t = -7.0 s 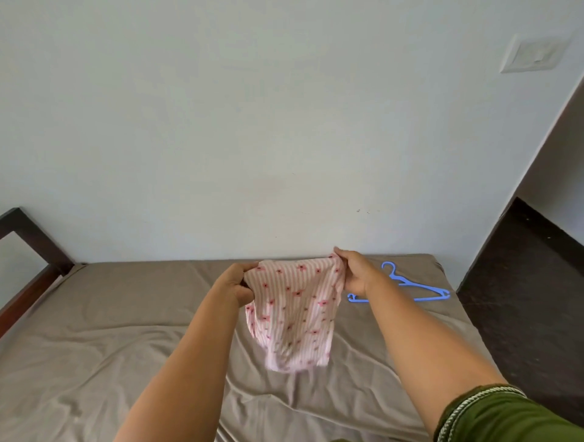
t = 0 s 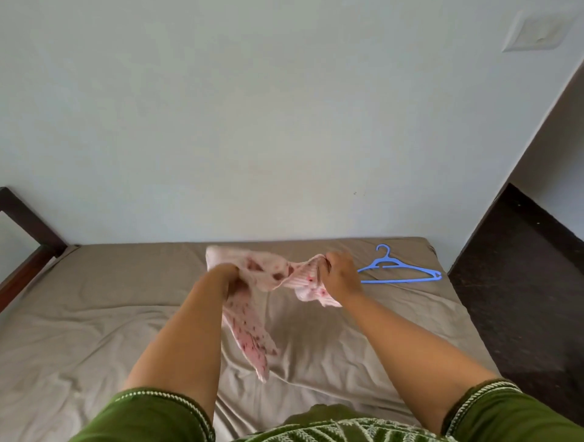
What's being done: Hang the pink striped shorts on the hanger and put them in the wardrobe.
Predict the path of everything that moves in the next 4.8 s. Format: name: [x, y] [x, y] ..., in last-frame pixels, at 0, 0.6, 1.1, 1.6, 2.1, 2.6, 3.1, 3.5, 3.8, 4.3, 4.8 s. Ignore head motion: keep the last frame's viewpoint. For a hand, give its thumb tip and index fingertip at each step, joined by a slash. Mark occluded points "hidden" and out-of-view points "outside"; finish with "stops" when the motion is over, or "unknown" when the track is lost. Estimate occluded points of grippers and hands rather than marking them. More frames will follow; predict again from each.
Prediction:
pink striped floral shorts: [263, 284] [284, 316] [290, 311] [288, 324] [296, 325] [282, 326] [280, 320] [274, 310] [286, 302] [298, 279] [302, 266]
left hand: [244, 285]/[248, 292] [304, 267]/[302, 265] [307, 243]/[305, 255] [299, 267]/[304, 257] [312, 265]/[319, 267] [313, 247]/[308, 254] [295, 230]/[300, 237] [297, 227]/[290, 221] [294, 238]/[285, 236] [279, 272]/[276, 271] [246, 269]/[244, 263]
right hand: [323, 260]/[327, 272] [313, 264]/[307, 256] [313, 233]/[309, 231] [310, 248]/[312, 247] [321, 258]/[319, 258] [323, 238]/[321, 235] [306, 234]/[301, 221] [305, 208]/[307, 208] [312, 186]/[316, 184] [343, 147]/[346, 149] [404, 153]/[404, 156]

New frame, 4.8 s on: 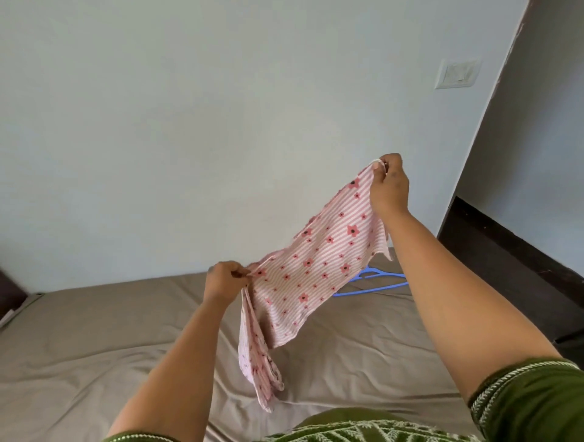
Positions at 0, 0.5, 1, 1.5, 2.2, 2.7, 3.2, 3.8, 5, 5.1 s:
pink striped floral shorts: [306, 269] [288, 299] [309, 266] [318, 239] [315, 231] [319, 255] [314, 344] [318, 317] [305, 322] [306, 313]
left hand: [251, 282]/[248, 276] [284, 237]/[284, 244] [285, 273]/[283, 272] [290, 278]/[292, 273] [330, 308]/[298, 298] [253, 322]/[244, 317] [282, 302]/[284, 307] [294, 282]/[300, 285] [286, 266]/[296, 272] [273, 260]/[279, 271]
right hand: [381, 163]/[381, 166] [281, 258]/[283, 237] [309, 181]/[306, 175] [320, 164]/[317, 161] [312, 152]/[309, 156] [362, 165]/[358, 171] [353, 260]/[358, 273] [314, 241]/[320, 264] [313, 255]/[307, 256] [321, 256]/[314, 256]

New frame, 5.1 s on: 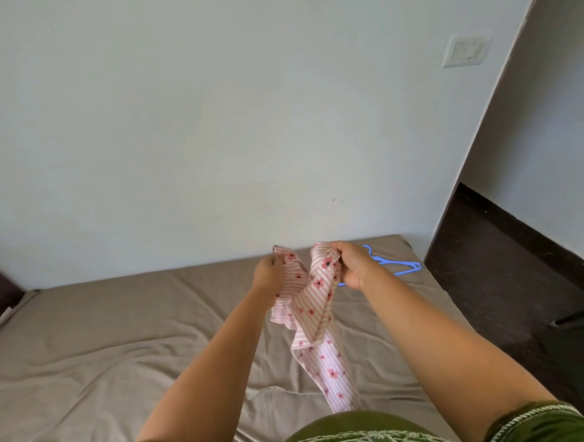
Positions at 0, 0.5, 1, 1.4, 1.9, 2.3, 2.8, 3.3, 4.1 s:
pink striped floral shorts: [313, 310] [293, 306] [316, 315] [308, 282] [291, 278] [309, 294] [333, 296] [335, 297] [391, 312]
left hand: [277, 255]/[284, 267] [306, 232]/[295, 256] [305, 261]/[307, 253] [280, 261]/[278, 244] [287, 226]/[285, 226] [312, 252]/[313, 250] [288, 290]/[322, 317] [304, 253]/[315, 262] [375, 332]/[387, 316]
right hand: [327, 250]/[320, 251] [305, 242]/[300, 253] [310, 257]/[300, 215] [309, 229]/[305, 223] [330, 238]/[335, 222] [310, 258]/[309, 247] [332, 251]/[325, 244] [358, 339]/[343, 332] [384, 280]/[384, 287]

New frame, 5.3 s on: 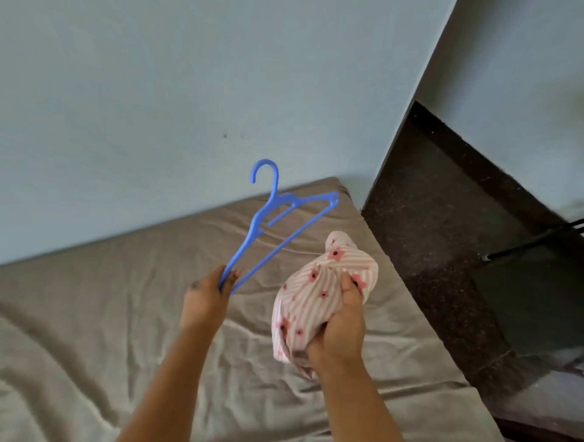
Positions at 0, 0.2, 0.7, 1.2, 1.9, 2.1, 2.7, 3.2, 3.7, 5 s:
pink striped floral shorts: [315, 292] [283, 276] [228, 345] outside outside outside outside outside hidden hidden
blue plastic hanger: [276, 219] [289, 195] [108, 197] [127, 200] outside outside outside outside [8, 334] hidden
left hand: [235, 272]/[232, 281] [208, 286]/[205, 304] outside outside unknown
right hand: [339, 275]/[322, 266] [298, 260]/[286, 251] unknown

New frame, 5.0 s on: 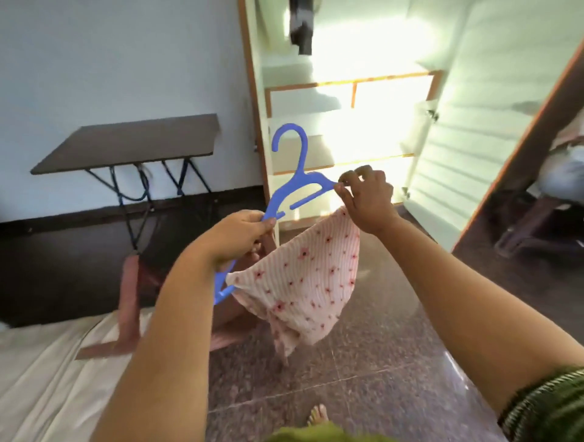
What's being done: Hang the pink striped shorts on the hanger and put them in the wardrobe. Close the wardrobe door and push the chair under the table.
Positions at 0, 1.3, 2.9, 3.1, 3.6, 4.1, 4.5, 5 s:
pink striped floral shorts: [306, 278] outside outside outside outside outside stops
blue plastic hanger: [292, 193] outside outside outside outside outside stops
left hand: [274, 221]/[271, 235] outside outside outside outside outside outside outside
right hand: [337, 186]/[346, 181] outside outside outside outside outside outside outside

